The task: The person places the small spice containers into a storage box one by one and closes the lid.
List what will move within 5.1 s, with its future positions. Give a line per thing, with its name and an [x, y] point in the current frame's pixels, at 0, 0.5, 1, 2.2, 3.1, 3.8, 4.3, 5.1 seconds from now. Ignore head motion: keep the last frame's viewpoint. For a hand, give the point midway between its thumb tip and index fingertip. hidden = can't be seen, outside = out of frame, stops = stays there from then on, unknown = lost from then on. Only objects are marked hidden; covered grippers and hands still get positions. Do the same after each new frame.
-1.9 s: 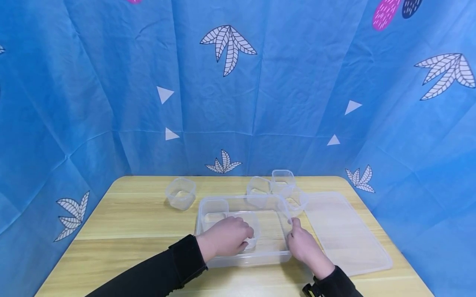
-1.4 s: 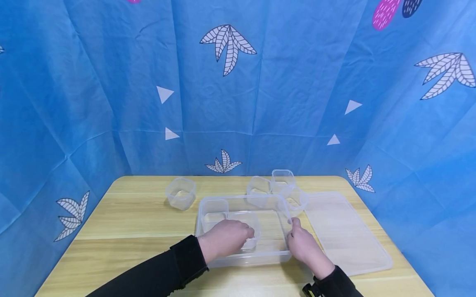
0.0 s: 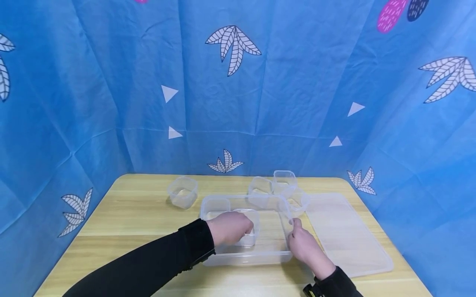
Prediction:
small clear plastic spice container: [245, 228] [244, 224] [244, 219] [244, 214] stops
left hand: [235, 231] [238, 231] [238, 224] [237, 221] [236, 216] [209, 201] [192, 194] [182, 197]

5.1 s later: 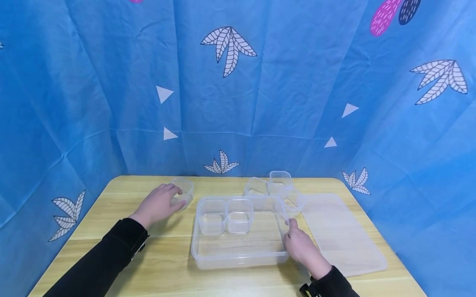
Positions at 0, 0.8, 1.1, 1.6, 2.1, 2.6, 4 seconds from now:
small clear plastic spice container: [180, 194] [179, 195] [178, 195] [176, 196] [174, 198] [171, 191] [198, 196]
left hand: [177, 198] [172, 203] [172, 203] [171, 203] [170, 202] [168, 195] [194, 207]

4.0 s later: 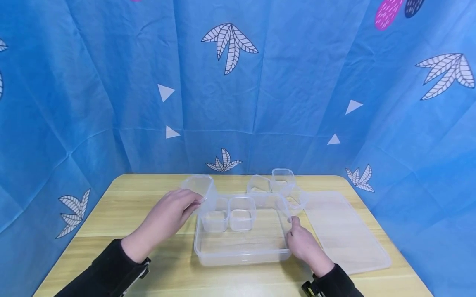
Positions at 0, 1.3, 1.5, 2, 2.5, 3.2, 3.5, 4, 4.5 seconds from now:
small clear plastic spice container: [199, 194] [217, 218] [217, 223] [219, 230] [214, 232] [213, 237] stops
left hand: [196, 205] [216, 232] [217, 236] [220, 242] [219, 245] [217, 249] [218, 252] [215, 255] [216, 257]

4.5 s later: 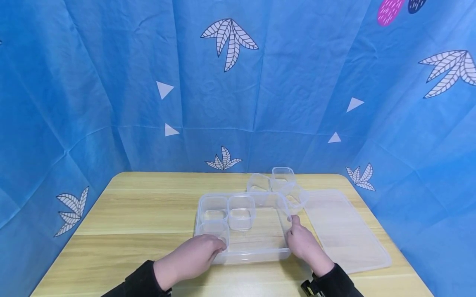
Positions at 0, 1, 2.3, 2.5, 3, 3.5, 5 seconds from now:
left hand: [215, 256] [217, 254] [198, 212] [197, 210] [196, 210] stops
right hand: [285, 223] [285, 223] [285, 223] [286, 222] [286, 222] [285, 223] [294, 210]

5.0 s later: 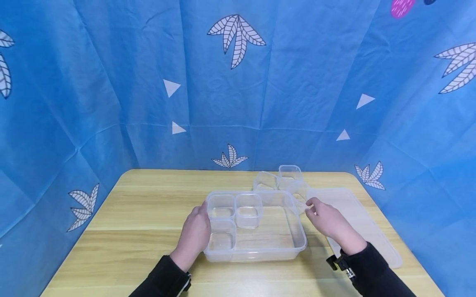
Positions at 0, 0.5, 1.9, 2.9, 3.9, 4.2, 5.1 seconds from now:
small clear plastic spice container: [301, 197] [301, 197] [299, 196] [303, 191] [309, 182] [302, 183] [284, 197]
right hand: [302, 209] [299, 202] [292, 202] [299, 195] [304, 187] [298, 190] [283, 208]

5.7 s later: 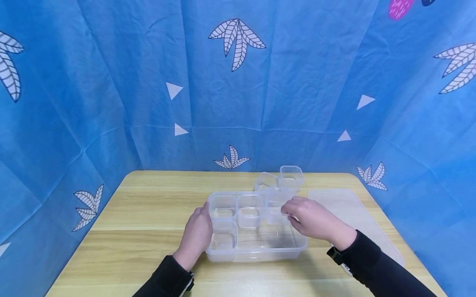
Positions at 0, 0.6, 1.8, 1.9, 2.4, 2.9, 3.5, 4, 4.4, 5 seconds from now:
small clear plastic spice container: [280, 206] [280, 211] [278, 220] [278, 220] [278, 218] [278, 215] [278, 212] stops
right hand: [281, 216] [282, 221] [288, 227] [289, 226] [289, 224] [287, 220] stops

